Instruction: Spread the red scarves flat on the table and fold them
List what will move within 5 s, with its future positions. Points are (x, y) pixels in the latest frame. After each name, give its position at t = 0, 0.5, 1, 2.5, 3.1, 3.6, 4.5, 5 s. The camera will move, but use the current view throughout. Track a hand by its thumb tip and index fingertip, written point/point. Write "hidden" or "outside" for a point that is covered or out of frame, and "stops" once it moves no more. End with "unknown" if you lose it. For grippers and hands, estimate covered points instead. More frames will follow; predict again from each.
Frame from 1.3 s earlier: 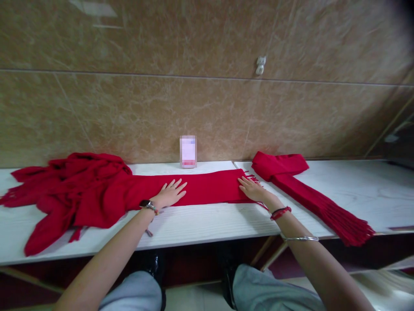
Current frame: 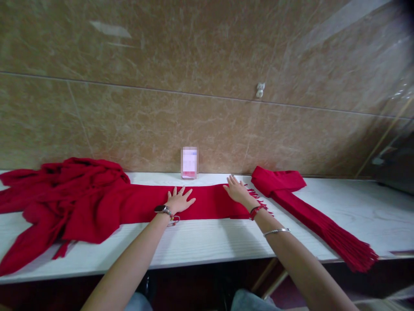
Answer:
red fringed scarf: (139, 205) (137, 206) (136, 207) (133, 205) (136, 205) (135, 204) (144, 207) (157, 206)
left hand: (196, 199)/(192, 190) (187, 195)/(181, 188) (187, 195)/(182, 188) (180, 193)/(177, 187) (181, 194)/(177, 187) (181, 194)/(178, 188) (177, 187)/(176, 188) (180, 188)/(179, 189)
right hand: (225, 187)/(227, 179) (207, 196)/(207, 189) (225, 188)/(226, 183) unknown

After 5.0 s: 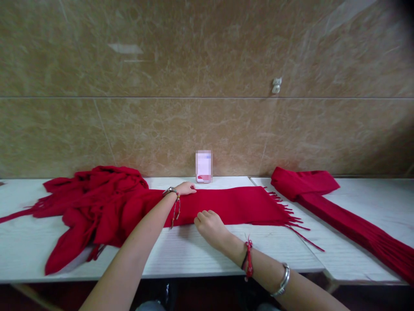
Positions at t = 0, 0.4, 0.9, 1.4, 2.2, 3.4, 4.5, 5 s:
red fringed scarf: (175, 210) (178, 209) (186, 198) (210, 203) (224, 215) (196, 216) (185, 216) (188, 213)
left hand: (195, 192)/(195, 192) (195, 188)/(196, 188) (203, 172)/(205, 171) (238, 158)/(239, 157) (259, 186)/(259, 180) (156, 192)/(158, 187) (106, 177)/(98, 161) (185, 227)/(198, 210)
right hand: (198, 224)/(198, 226) (200, 223)/(199, 225) (213, 206)/(213, 210) (265, 187)/(262, 192) (295, 208)/(279, 201) (277, 213)/(259, 207) (269, 215)/(267, 212) (255, 219)/(241, 209)

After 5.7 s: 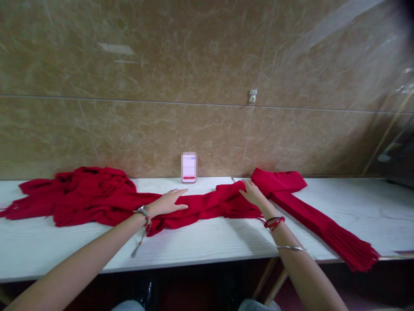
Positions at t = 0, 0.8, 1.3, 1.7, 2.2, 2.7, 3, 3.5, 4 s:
red fringed scarf: (169, 213) (172, 203) (177, 199) (174, 204) stops
left hand: (188, 206)/(189, 192) (209, 183)/(207, 181) (209, 175)/(209, 176) (233, 207)/(232, 191) (213, 206)/(225, 198) (211, 200)/(218, 201) (216, 205)/(220, 206) (229, 212)/(228, 213) (229, 211)/(231, 210)
right hand: (241, 190)/(239, 181) (248, 192)/(244, 186) (248, 191)/(243, 185) (249, 195)/(246, 186) (257, 209)/(246, 207) (253, 205)/(252, 207) (255, 208)/(252, 211) (260, 213)/(253, 212) (255, 197)/(248, 198)

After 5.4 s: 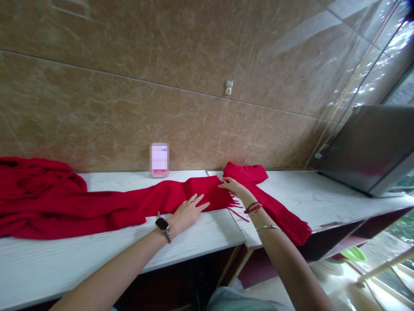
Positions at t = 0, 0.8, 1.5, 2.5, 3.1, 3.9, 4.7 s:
left hand: (199, 212)/(210, 203) (198, 211)/(207, 202) (207, 199)/(208, 192) (202, 188)/(198, 182) (209, 208)/(211, 200) (209, 207)/(209, 206) (205, 204)/(207, 206)
right hand: (219, 186)/(217, 181) (218, 181)/(212, 171) (214, 194)/(210, 187) (206, 188)/(203, 184) (220, 206)/(214, 197) (231, 203)/(223, 205) (231, 202)/(229, 206)

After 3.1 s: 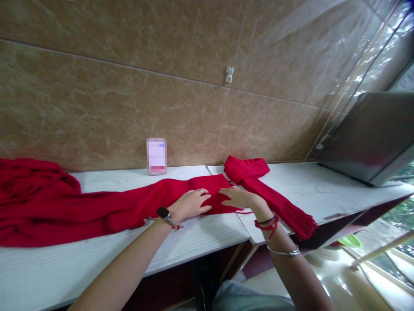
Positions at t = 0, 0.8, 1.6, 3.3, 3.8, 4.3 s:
left hand: (211, 206)/(212, 197) (211, 204)/(211, 203) (207, 201)/(209, 204) (207, 209)/(213, 211) (212, 206)/(218, 200) (212, 207)/(200, 191)
right hand: (222, 202)/(216, 193) (233, 200)/(225, 201) (233, 198)/(231, 203) (236, 210)/(232, 211) (239, 210)/(235, 211) (210, 199)/(204, 194)

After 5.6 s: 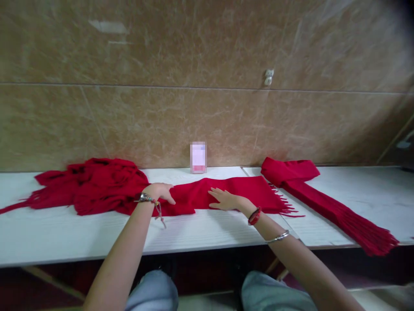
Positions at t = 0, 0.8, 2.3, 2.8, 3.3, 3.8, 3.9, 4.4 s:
red fringed scarf: (181, 198) (186, 196) (205, 187) (208, 187) stops
right hand: (210, 205)/(207, 191) (214, 210)/(209, 192) (222, 204)/(217, 191) (228, 199)/(225, 197) (229, 199)/(227, 200) (229, 199)/(227, 202) stops

